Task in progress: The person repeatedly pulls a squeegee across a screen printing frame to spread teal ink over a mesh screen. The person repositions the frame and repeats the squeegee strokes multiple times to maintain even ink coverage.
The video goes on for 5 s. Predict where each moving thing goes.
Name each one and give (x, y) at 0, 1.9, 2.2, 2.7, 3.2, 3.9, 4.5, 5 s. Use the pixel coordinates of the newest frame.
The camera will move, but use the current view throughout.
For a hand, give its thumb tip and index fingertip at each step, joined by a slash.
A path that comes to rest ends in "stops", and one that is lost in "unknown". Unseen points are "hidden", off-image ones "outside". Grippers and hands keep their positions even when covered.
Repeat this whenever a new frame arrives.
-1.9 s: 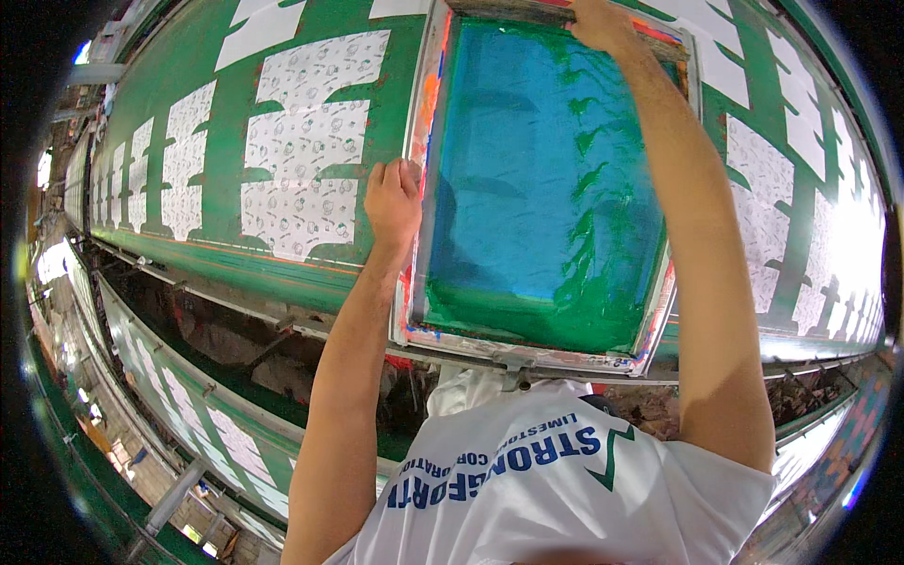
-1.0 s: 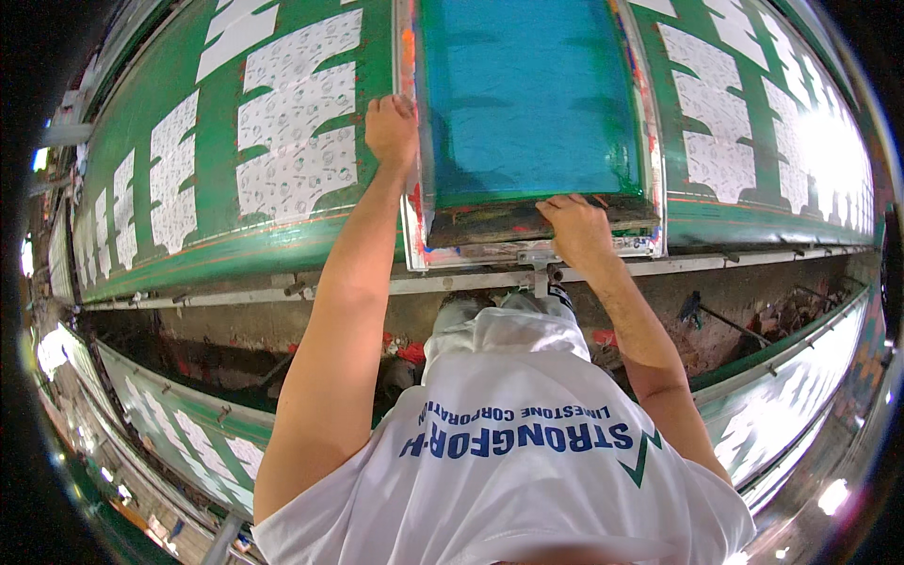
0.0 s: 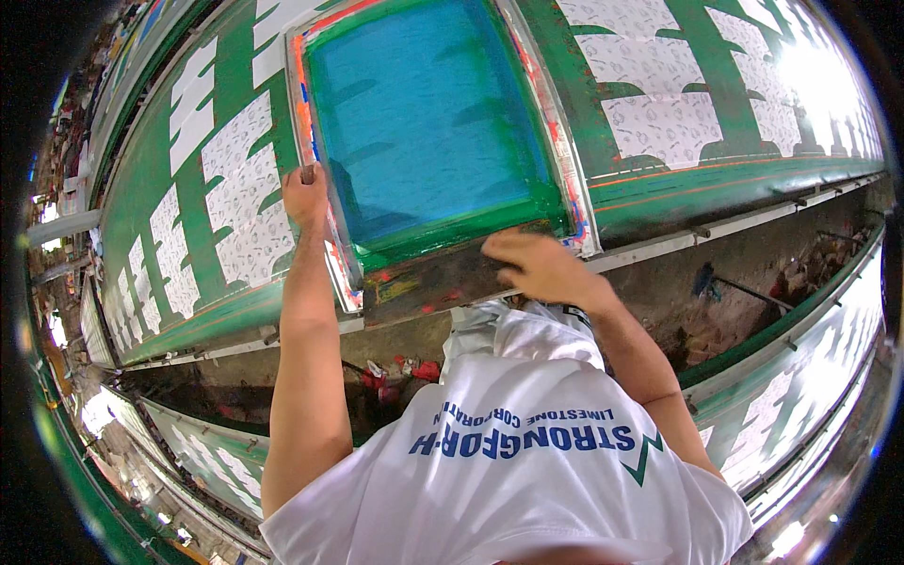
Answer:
screen printing frame with blue mesh: (427, 124) (636, 72) (648, 76) (643, 80) (638, 85) (618, 87) (634, 97) (639, 94)
ink-stained wooden squeegee: (459, 277) (664, 220) (671, 219) (666, 218) (666, 219) (646, 220) (683, 204) (690, 193)
left hand: (319, 164)/(306, 172) (511, 80)/(489, 90) (523, 83)/(500, 90) (525, 91)/(501, 97) (525, 91)/(501, 97) (532, 89)/(504, 91) (545, 87)/(513, 88) (541, 84)/(524, 93)
right hand: (508, 270)/(494, 243) (726, 154)/(729, 135) (728, 157)/(731, 139) (724, 156)/(728, 138) (722, 155)/(727, 136) (733, 175)/(733, 156) (696, 213)/(684, 191) (716, 198)/(693, 181)

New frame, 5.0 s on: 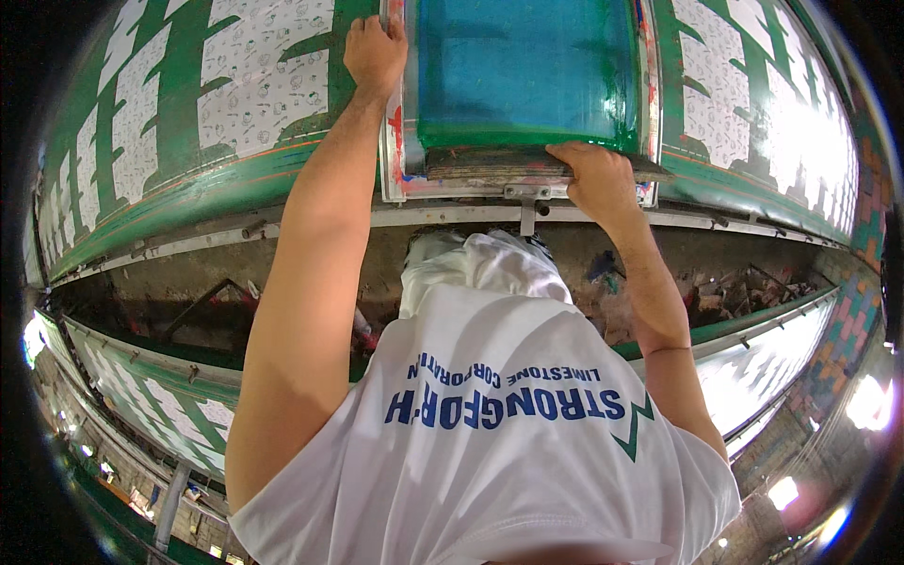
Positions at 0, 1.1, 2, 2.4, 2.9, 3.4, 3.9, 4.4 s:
screen printing frame with blue mesh: (524, 42) (518, 36) (515, 40) (515, 37) (523, 43) (514, 41) (494, 38) (528, 27)
ink-stained wooden squeegee: (544, 161) outside outside outside (538, 130) (539, 157) (538, 181) (521, 182)
left hand: (396, 19)/(380, 27) (386, 34)/(372, 34) (379, 37)/(368, 38) (382, 31)/(371, 32) (389, 23)/(374, 27) (397, 26)/(367, 25) (376, 27)/(354, 33) (372, 29)/(345, 31)
right hand: (580, 175)/(551, 148) outside outside outside (559, 137)/(540, 122) (552, 163)/(541, 145) (535, 209)/(529, 174) (632, 131)/(646, 119)

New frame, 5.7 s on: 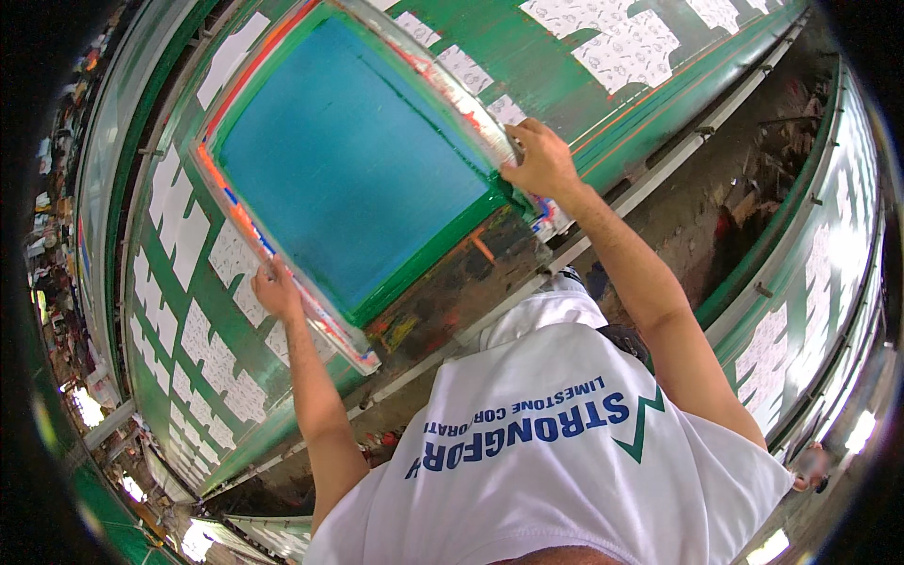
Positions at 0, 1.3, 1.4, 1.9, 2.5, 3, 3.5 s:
screen printing frame with blue mesh: (353, 169) (417, 130) (421, 131) (423, 142) stops
ink-stained wooden squeegee: (455, 287) (518, 247) (520, 246) (522, 242) (515, 241) (513, 221) (514, 220)
left hand: (277, 256)/(271, 267) (339, 223)/(323, 233) (341, 221)/(324, 233) (348, 210)/(330, 223) (351, 202)/(335, 214) stops
right hand: (508, 165)/(509, 130) (572, 142)/(571, 110) (570, 141)/(573, 107) (574, 164)/(574, 155) (561, 247)/(524, 245) (537, 214)/(507, 203) (536, 213)/(503, 202)

